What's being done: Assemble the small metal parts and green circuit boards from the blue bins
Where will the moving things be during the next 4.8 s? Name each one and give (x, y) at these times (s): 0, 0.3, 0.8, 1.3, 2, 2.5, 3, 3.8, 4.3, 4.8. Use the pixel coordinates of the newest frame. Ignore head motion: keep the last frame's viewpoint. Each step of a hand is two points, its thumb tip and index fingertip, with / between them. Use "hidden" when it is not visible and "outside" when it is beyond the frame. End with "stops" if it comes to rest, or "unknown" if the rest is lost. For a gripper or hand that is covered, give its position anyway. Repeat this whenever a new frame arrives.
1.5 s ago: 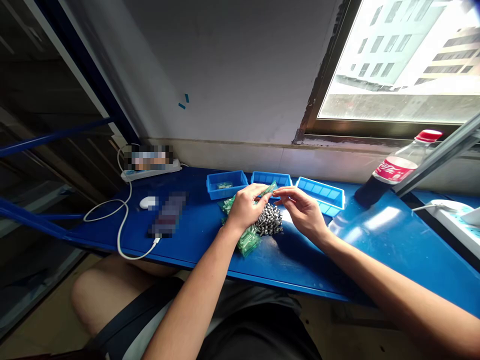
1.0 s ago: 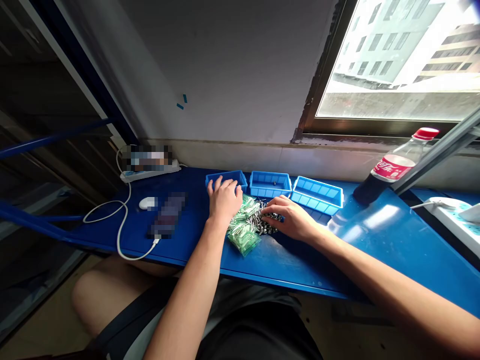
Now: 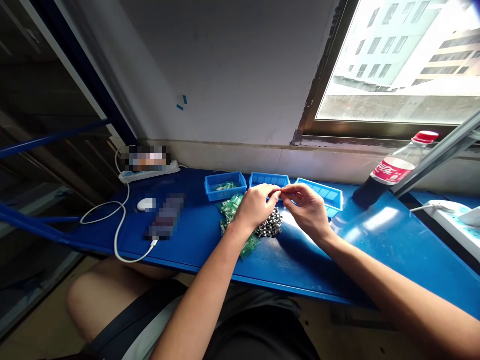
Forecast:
small black and silver capacitor: (280, 194) (278, 197) (273, 202) (272, 199) (275, 201) (272, 204) (273, 202) stops
left hand: (280, 194)/(285, 192) (278, 199)/(285, 193) (276, 201)/(278, 200) (271, 201)/(277, 197) (275, 201)/(277, 200) (270, 206)/(277, 202) (274, 201)/(276, 201) (270, 204)/(273, 202) (271, 202)/(277, 198) (271, 200)/(273, 189)
right hand: (282, 198)/(285, 193) (280, 200)/(282, 195) (275, 205)/(274, 202) (275, 204)/(273, 201) (276, 204)/(273, 200) (273, 204)/(275, 203) (275, 204)/(275, 201) (274, 206)/(273, 202) (275, 204)/(273, 201) (275, 202)/(278, 197)

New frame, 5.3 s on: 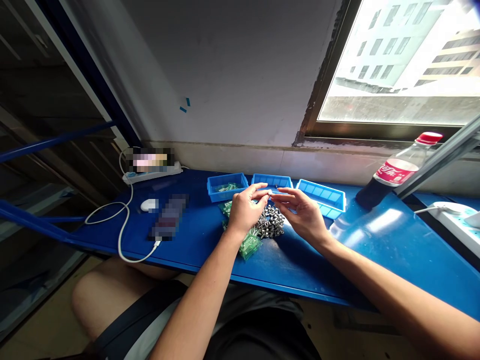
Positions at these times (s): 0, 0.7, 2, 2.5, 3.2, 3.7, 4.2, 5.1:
left hand: (269, 197)/(269, 187) (273, 200)/(274, 193) (256, 189)/(260, 182) (250, 182)/(260, 184) (273, 198)/(273, 188) (275, 199)/(273, 186) (280, 207)/(283, 196) (272, 196)/(271, 185)
right hand: (277, 205)/(278, 192) (278, 201)/(276, 196) (257, 253)/(245, 254) (267, 220)/(262, 219) (279, 202)/(280, 197) (277, 203)/(280, 195) (284, 197)/(281, 190) (281, 197)/(282, 197)

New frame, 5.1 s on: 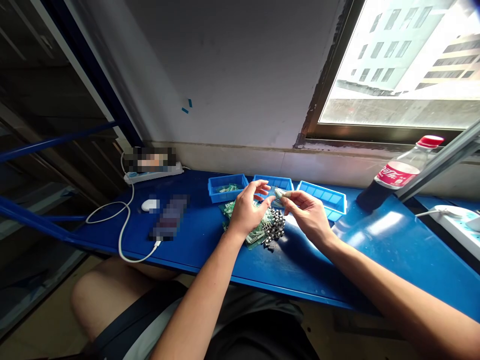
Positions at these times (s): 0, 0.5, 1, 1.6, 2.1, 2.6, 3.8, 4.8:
left hand: (274, 198)/(272, 187) (275, 199)/(278, 193) (274, 199)/(274, 189) (274, 198)/(277, 193) (271, 198)/(274, 190) (274, 202)/(277, 196) (252, 187)/(255, 186) (275, 205)/(281, 201)
right hand: (282, 199)/(283, 198) (280, 204)/(278, 197) (282, 201)/(284, 199) (280, 203)/(279, 195) (282, 201)/(281, 196) (286, 201)/(279, 200) (269, 233)/(265, 235) (278, 209)/(280, 205)

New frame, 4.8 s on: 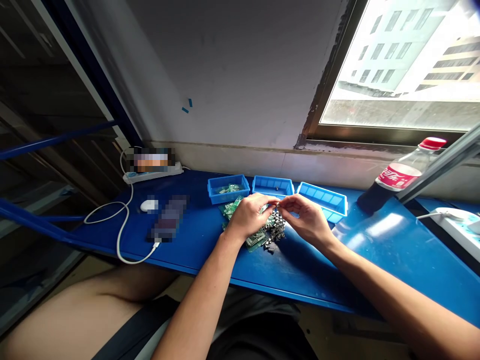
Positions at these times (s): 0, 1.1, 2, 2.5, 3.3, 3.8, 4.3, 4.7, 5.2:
small black and silver capacitor: (277, 204) (273, 204) (274, 201) (286, 195) (283, 199) (281, 199) (279, 202) (280, 199) hidden
left hand: (275, 207)/(281, 202) (277, 209)/(279, 207) (272, 207)/(278, 203) (287, 194)/(287, 200) (281, 201)/(287, 195) (280, 203)/(285, 199) (276, 204)/(284, 200) (279, 201)/(283, 198) (278, 201)/(281, 190)
right hand: (279, 210)/(280, 207) (277, 210)/(272, 206) (278, 208)/(273, 200) (288, 197)/(286, 195) (283, 204)/(283, 199) (282, 204)/(281, 199) (281, 205)/(282, 201) (282, 204)/(284, 202) (286, 203)/(286, 203)

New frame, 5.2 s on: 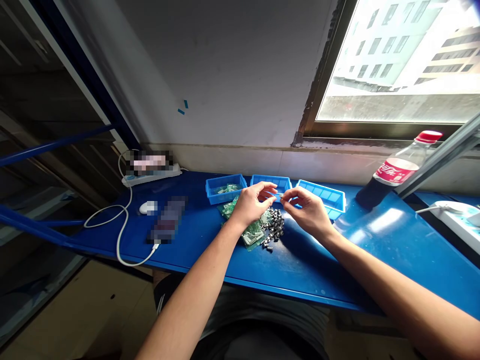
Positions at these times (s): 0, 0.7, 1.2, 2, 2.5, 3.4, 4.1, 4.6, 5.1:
left hand: (276, 199)/(279, 188) (266, 188)/(270, 184) (269, 190)/(273, 184) (277, 197)/(274, 181) (281, 202)/(281, 194) (275, 194)/(274, 191) (276, 194)/(278, 187) (284, 203)/(284, 191) (276, 192)/(276, 185)
right hand: (283, 202)/(283, 201) (265, 216)/(264, 207) (266, 209)/(266, 203) (280, 199)/(281, 191) (282, 197)/(286, 186) (285, 194)/(284, 193) (282, 196)/(283, 187) (288, 191)/(284, 193) (281, 197)/(283, 190)

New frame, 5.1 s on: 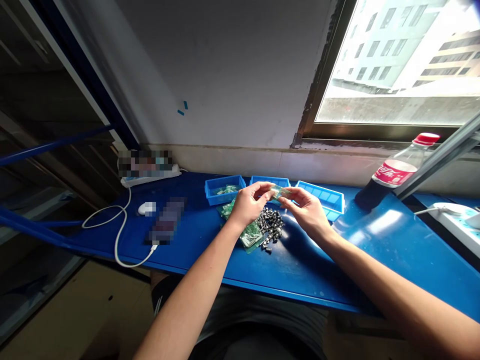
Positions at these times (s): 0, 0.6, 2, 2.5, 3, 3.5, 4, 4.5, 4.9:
left hand: (274, 194)/(275, 186) (274, 195)/(278, 191) (239, 184)/(243, 182) (245, 187)/(244, 193) (264, 192)/(268, 195) (273, 198)/(276, 201) (268, 195)/(273, 193) (269, 198)/(274, 197) (269, 198)/(274, 197)
right hand: (280, 198)/(282, 191) (285, 195)/(281, 193) (273, 209)/(270, 203) (268, 221)/(264, 221) (271, 219)/(266, 221) (277, 206)/(278, 204) (270, 216)/(268, 214) (269, 221)/(266, 222) (269, 213)/(269, 211)

